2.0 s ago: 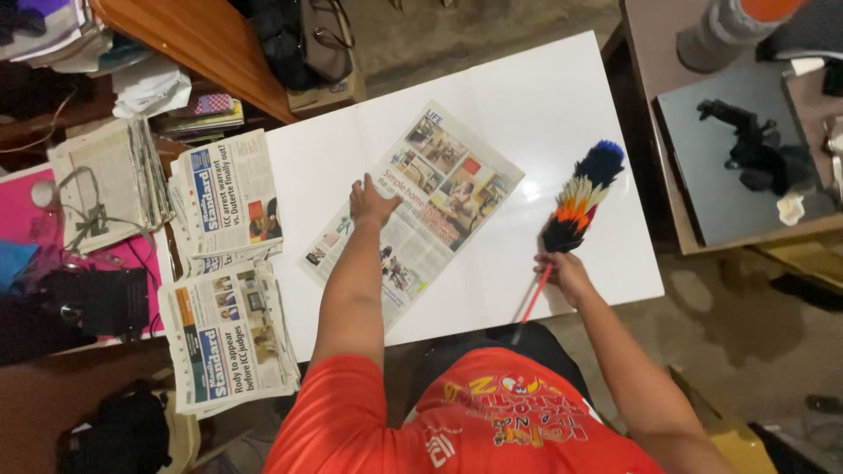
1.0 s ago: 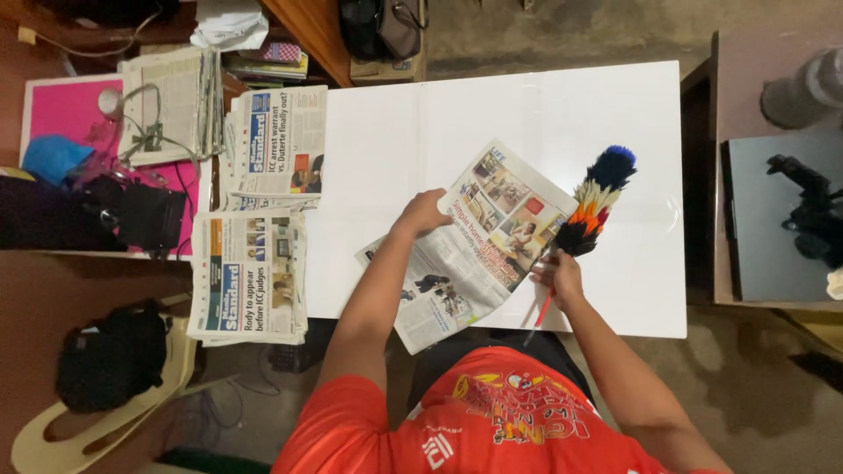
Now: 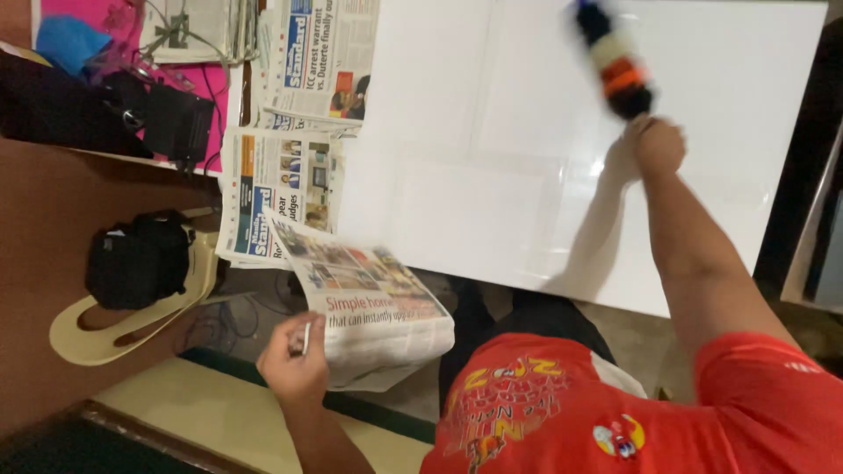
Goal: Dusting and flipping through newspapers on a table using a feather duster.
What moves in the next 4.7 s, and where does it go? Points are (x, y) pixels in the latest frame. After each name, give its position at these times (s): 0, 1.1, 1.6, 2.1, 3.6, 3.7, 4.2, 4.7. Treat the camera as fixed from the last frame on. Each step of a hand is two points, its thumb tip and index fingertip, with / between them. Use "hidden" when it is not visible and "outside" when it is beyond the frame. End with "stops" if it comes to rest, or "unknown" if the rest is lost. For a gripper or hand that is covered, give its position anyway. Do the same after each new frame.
multicolored feather duster with red handle: (624, 83) (503, 201) (609, 94) (742, 134) (473, 26) (469, 93) (578, 157) (590, 152)
newspaper headlined 'ICC mum on arrest warrant': (369, 305) (402, 292) (398, 277) (372, 293) (362, 319) (369, 312) (405, 185) (463, 182)
left hand: (319, 317)/(309, 315) (361, 284)/(354, 282) (339, 304)/(330, 303) (306, 281)/(296, 280) (310, 349)/(302, 349) (311, 330)/(304, 332) (309, 166)/(263, 145) (402, 153)/(385, 143)
right hand: (644, 117)/(648, 130) (550, 209)/(552, 207) (640, 146)/(638, 145) (736, 186)/(739, 189) (495, 69)/(497, 79) (500, 129)/(499, 140) (594, 209)/(599, 201) (521, 173)/(537, 150)

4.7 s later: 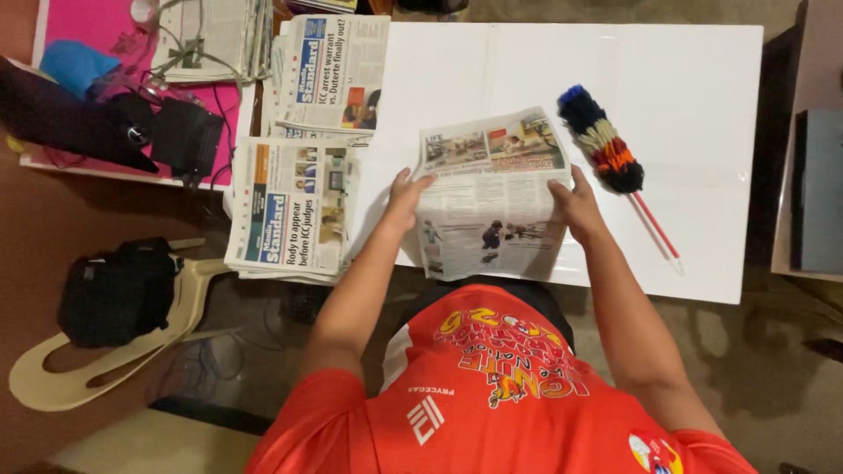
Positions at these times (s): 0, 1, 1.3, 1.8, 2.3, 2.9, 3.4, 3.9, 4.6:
newspaper headlined 'ICC mum on arrest warrant': (493, 198) (557, 214) (511, 153) (489, 183) (478, 145) (497, 168) (318, 87) (323, 98) (326, 79)
left hand: (432, 176)/(411, 170) (459, 148)/(462, 147) (445, 149)/(463, 134) (417, 169)/(425, 155) (378, 216)/(382, 197) (419, 168)/(422, 163) (322, 133)/(313, 128) (304, 136)/(259, 144) (341, 227)/(304, 219)
right hand: (552, 182)/(562, 162) (711, 178)/(718, 175) (647, 177)/(656, 166) (530, 206)/(520, 210) (534, 153)/(533, 133) (536, 149)/(536, 125) (599, 226)/(601, 218) (625, 222)/(646, 208) (629, 224)/(650, 210)

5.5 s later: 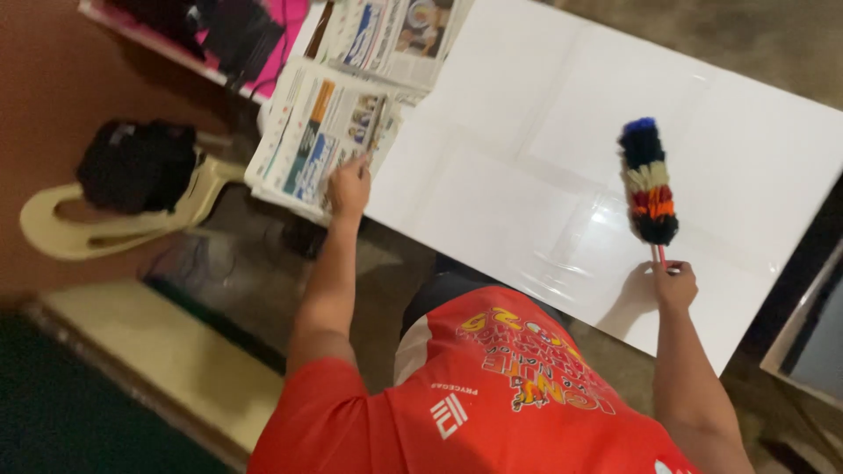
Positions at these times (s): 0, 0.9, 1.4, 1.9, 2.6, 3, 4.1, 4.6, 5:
multicolored feather duster with red handle: (652, 205) (684, 263) (651, 223) (652, 218) (654, 220) (695, 220) outside (742, 263) (659, 232)
newspaper headlined 'Rody to appear before ICC judges': (332, 142) (568, 215) (553, 217) (554, 217) (557, 216) (567, 220) (684, 175) (596, 204) (603, 193)
left hand: (365, 166)/(365, 157) (521, 235)/(530, 214) (496, 221)/(487, 192) (507, 191)/(497, 160) (523, 165)/(519, 148) (548, 181)/(552, 175) (613, 124)/(625, 78) (508, 201)/(501, 163) (491, 234)/(496, 200)
right hand: (655, 261)/(667, 268) (617, 298)/(617, 305) (595, 279)/(604, 287) (599, 279)/(612, 285) (600, 278)/(613, 286) (616, 267)/(631, 279) (772, 221)/(804, 218) (648, 249)/(658, 249) (627, 286)/(613, 286)

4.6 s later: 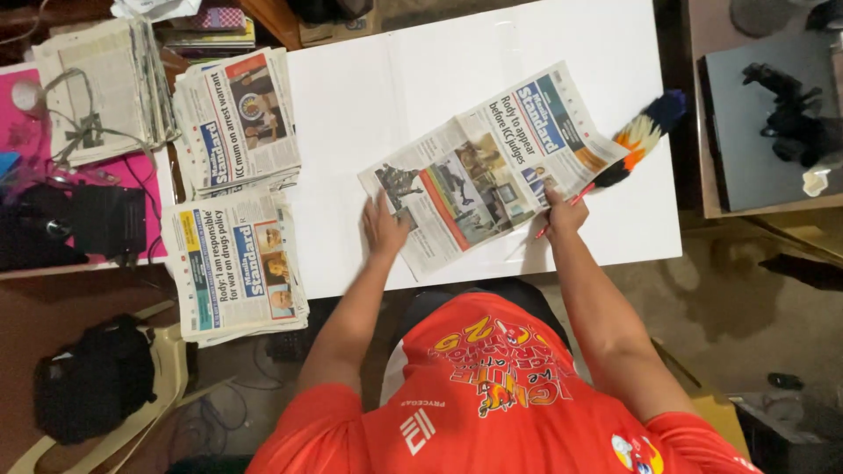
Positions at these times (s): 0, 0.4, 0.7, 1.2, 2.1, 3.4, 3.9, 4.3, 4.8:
multicolored feather duster with red handle: (627, 157) (545, 171) (439, 230) (420, 230) (457, 233) (592, 131) (590, 100) (590, 116) (452, 255)
newspaper headlined 'Rody to appear before ICC judges': (490, 169) (496, 150) stops
left hand: (408, 215)/(382, 188) (413, 251)/(398, 220) (415, 251)/(401, 223) (406, 253)/(398, 233) (409, 259)/(396, 225) (437, 228)/(404, 193) (440, 227)/(405, 192) (438, 231)/(405, 196) (382, 233)/(398, 207)
right hand: (547, 187)/(557, 183) (545, 233)/(538, 237) (469, 261)/(474, 260) (437, 250)/(446, 267) (476, 253)/(491, 263) (598, 158)/(594, 183) (598, 124)/(604, 146) (595, 139)/(593, 170) (476, 266)/(493, 276)

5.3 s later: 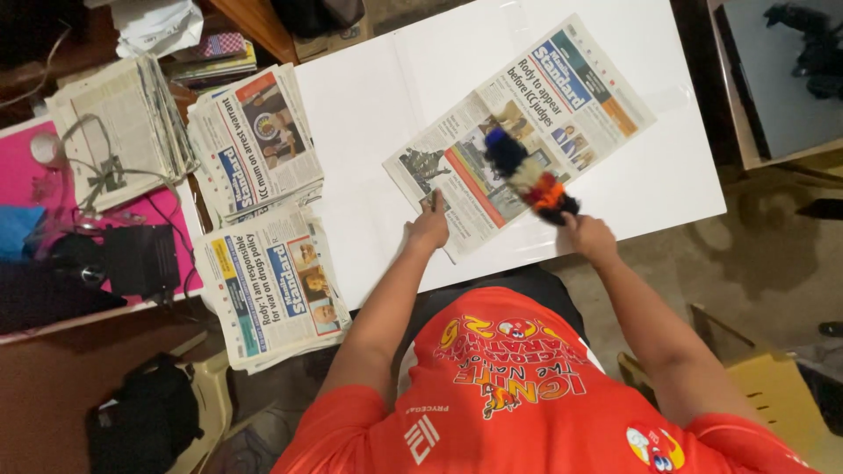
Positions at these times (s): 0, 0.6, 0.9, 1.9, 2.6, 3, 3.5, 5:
multicolored feather duster with red handle: (544, 194) (635, 129) (566, 141) (625, 96) (613, 129) (551, 193) (536, 144) (605, 63)
left hand: (441, 224)/(438, 190) (460, 224)/(439, 188) (463, 215)/(440, 186) (470, 215)/(446, 184) (451, 221)/(444, 192) (436, 214)/(436, 185) (468, 235)/(449, 195) (484, 218)/(441, 181)
right hand: (559, 215)/(572, 231) (641, 155)/(649, 177) (597, 150)/(611, 168) (647, 116)/(655, 134) (619, 159)/(623, 177) (563, 217)/(575, 236) (550, 164)/(565, 185) (613, 91)/(620, 112)

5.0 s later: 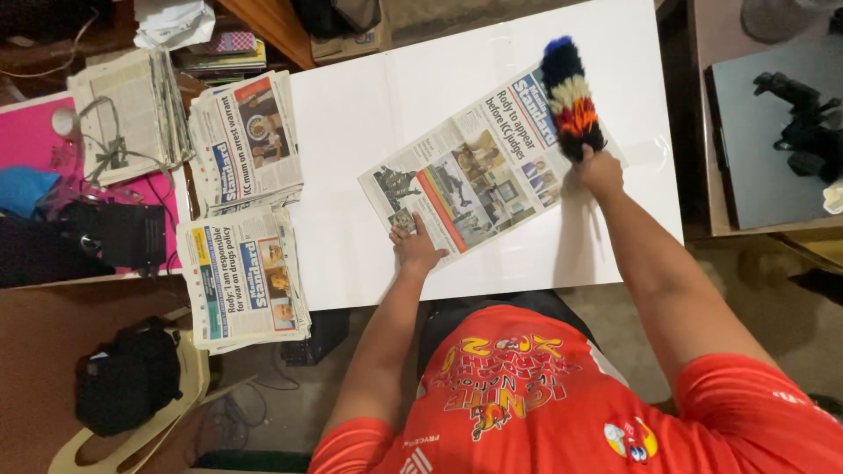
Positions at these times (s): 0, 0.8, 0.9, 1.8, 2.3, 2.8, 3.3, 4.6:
multicolored feather duster with red handle: (577, 120) (512, 210) (564, 187) (624, 184) (571, 189) (570, 181) (563, 184) (623, 130)
newspaper headlined 'Rody to appear before ICC judges': (479, 169) (479, 169) (479, 169) (479, 169) (461, 174) (459, 177) (466, 182) (448, 158)
left hand: (449, 253)/(412, 212) (447, 254)/(410, 215) (447, 255)/(408, 216) (440, 255)/(402, 216) (450, 271)/(445, 244) (435, 285)/(441, 264) (449, 249)/(449, 244) (312, 200)/(310, 194)
right hand: (581, 147)/(589, 167) (535, 229)/(549, 240) (557, 231)/(563, 226) (617, 214)/(617, 234) (546, 225)/(541, 233) (537, 221)/(536, 221) (533, 216)/(528, 215) (580, 177)/(583, 167)

